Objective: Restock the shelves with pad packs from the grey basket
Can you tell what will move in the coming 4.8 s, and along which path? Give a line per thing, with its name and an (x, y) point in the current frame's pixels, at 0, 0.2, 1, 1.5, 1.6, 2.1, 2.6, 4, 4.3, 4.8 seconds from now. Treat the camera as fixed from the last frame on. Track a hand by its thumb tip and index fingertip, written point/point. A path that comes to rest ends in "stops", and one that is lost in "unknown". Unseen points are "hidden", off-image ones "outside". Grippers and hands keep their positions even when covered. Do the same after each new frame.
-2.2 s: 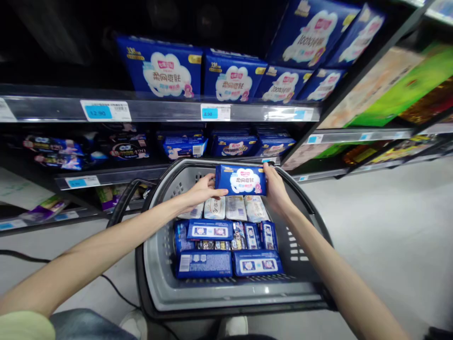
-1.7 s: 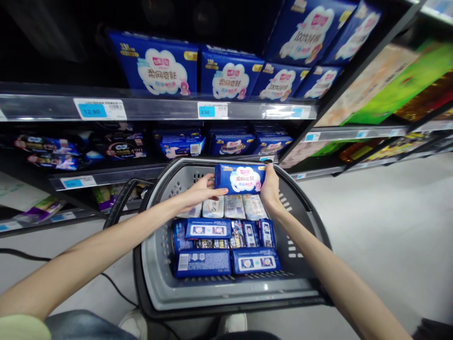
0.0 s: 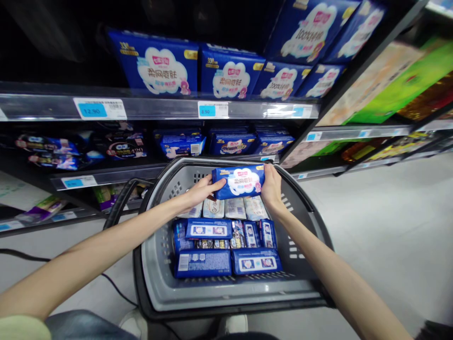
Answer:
blue pad pack with cloud logo: (239, 182) (238, 181) (235, 174) (243, 177) (243, 178) (246, 171) (247, 172) (232, 175) stops
left hand: (228, 180)/(227, 178) (228, 180)/(226, 178) (222, 172)/(219, 165) (223, 187)/(227, 167) (223, 187)/(231, 169) (219, 185)/(232, 178) (218, 185)/(231, 178) (213, 164)/(217, 171) stops
right hand: (268, 163)/(259, 173) (267, 163)/(259, 173) (259, 166)/(255, 154) (259, 184)/(258, 165) (261, 183)/(256, 165) (269, 172)/(270, 162) (271, 173)/(270, 160) (259, 169)/(254, 165) (256, 171)/(256, 164) (256, 170)/(259, 164)

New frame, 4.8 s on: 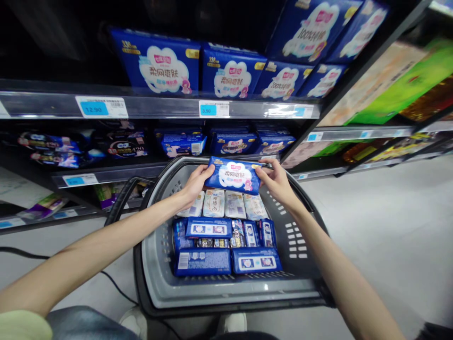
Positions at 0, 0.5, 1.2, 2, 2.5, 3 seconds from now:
blue pad pack with cloud logo: (234, 176) (234, 177) (234, 177) (234, 181) (233, 174) outside
left hand: (215, 165)/(215, 171) (215, 164)/(214, 167) (214, 166)/(215, 165) (218, 185)/(223, 171) (214, 175)/(216, 171) (211, 176)/(217, 172)
right hand: (256, 169)/(260, 164) (248, 182)/(252, 163) (247, 187)/(251, 165) (238, 195)/(242, 177) (256, 179)/(245, 160) (255, 21)/outside

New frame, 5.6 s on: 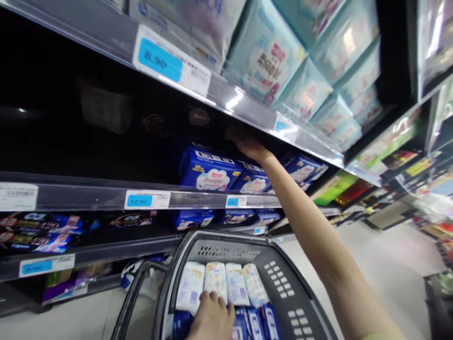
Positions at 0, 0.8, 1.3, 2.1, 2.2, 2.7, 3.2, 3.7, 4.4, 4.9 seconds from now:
blue pad pack with cloud logo: (215, 337) (215, 337) (225, 316) (236, 319) (236, 320) (229, 320) (218, 325) (232, 312) stops
left hand: (223, 335)/(228, 304) (207, 313)/(204, 298) (227, 335)/(225, 290) (238, 316)/(242, 287) (240, 321)/(242, 288) (234, 332)/(237, 297) (216, 325)/(239, 331) (220, 305)/(242, 317) (221, 295)/(245, 305) (222, 293)/(243, 302)
right hand: (230, 138)/(223, 133) outside/(229, 305) (247, 331)/(236, 287) (243, 333)/(234, 283) (242, 336)/(233, 286) outside/(231, 291) outside/(225, 289) outside/(230, 282) (248, 335)/(234, 284) (248, 333)/(233, 284)

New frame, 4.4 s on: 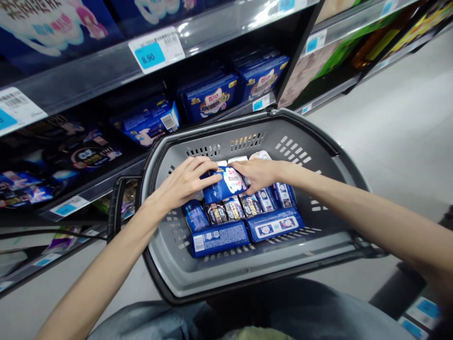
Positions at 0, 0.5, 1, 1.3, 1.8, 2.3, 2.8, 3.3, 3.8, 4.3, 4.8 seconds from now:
blue pad pack with cloud logo: (224, 184) (224, 185) (224, 186) (223, 186) (224, 187) (226, 186) (230, 183) (230, 163) (227, 156) (228, 151) (226, 155)
left hand: (198, 179)/(223, 177) (198, 178)/(221, 176) (197, 179)/(220, 174) (196, 177)/(219, 173) (198, 179)/(224, 175) (198, 180)/(225, 176) (203, 175)/(222, 173) (197, 166)/(209, 159) (191, 147)/(198, 146) (212, 172)/(201, 151) (211, 179)/(202, 151)
right hand: (245, 195)/(227, 169) (246, 195)/(226, 169) (246, 194)/(227, 170) (246, 194)/(228, 171) (247, 195)/(228, 172) (247, 196)/(228, 174) (252, 179)/(232, 164) (240, 130)/(238, 146) (246, 125)/(248, 134) (255, 123)/(254, 131) (256, 126)/(250, 126)

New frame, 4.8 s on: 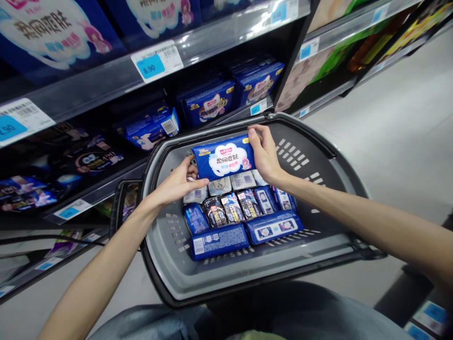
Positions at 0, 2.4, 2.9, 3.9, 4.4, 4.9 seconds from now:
blue pad pack with cloud logo: (224, 158) (220, 169) (221, 170) (216, 170) (214, 166) (213, 166)
left hand: (210, 182)/(201, 155) (208, 192)/(202, 164) (207, 192)/(203, 166) (196, 154)/(197, 155) (191, 152)/(192, 155) (191, 151)/(193, 154)
right hand: (252, 130)/(247, 130) (248, 188)/(234, 165) (248, 190)/(230, 169) (236, 190)/(226, 171) (232, 146)/(225, 157) (233, 145)/(224, 151)

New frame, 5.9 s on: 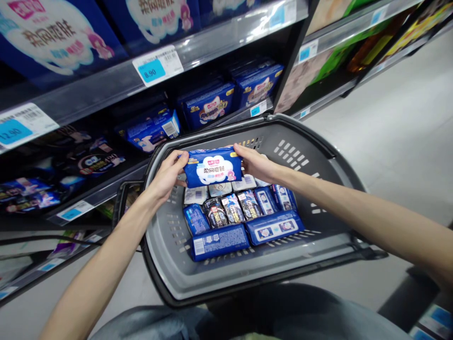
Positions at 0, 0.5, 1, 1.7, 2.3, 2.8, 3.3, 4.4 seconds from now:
blue pad pack with cloud logo: (213, 166) (215, 159) (220, 166) (218, 156) (219, 162) (218, 153) (217, 151) (212, 155)
left hand: (192, 153)/(190, 159) (198, 159)/(195, 153) (207, 190)/(204, 161) (207, 185)/(192, 143) (207, 182)/(208, 162) (193, 160)/(215, 184) (201, 169)/(199, 151) (199, 175)/(190, 142)
right hand: (232, 145)/(224, 153) (235, 142)/(225, 153) (244, 186)/(221, 160) (235, 172)/(225, 155) (230, 172)/(224, 148) (232, 153)/(233, 157) (230, 159)/(225, 146) (229, 168)/(227, 142)

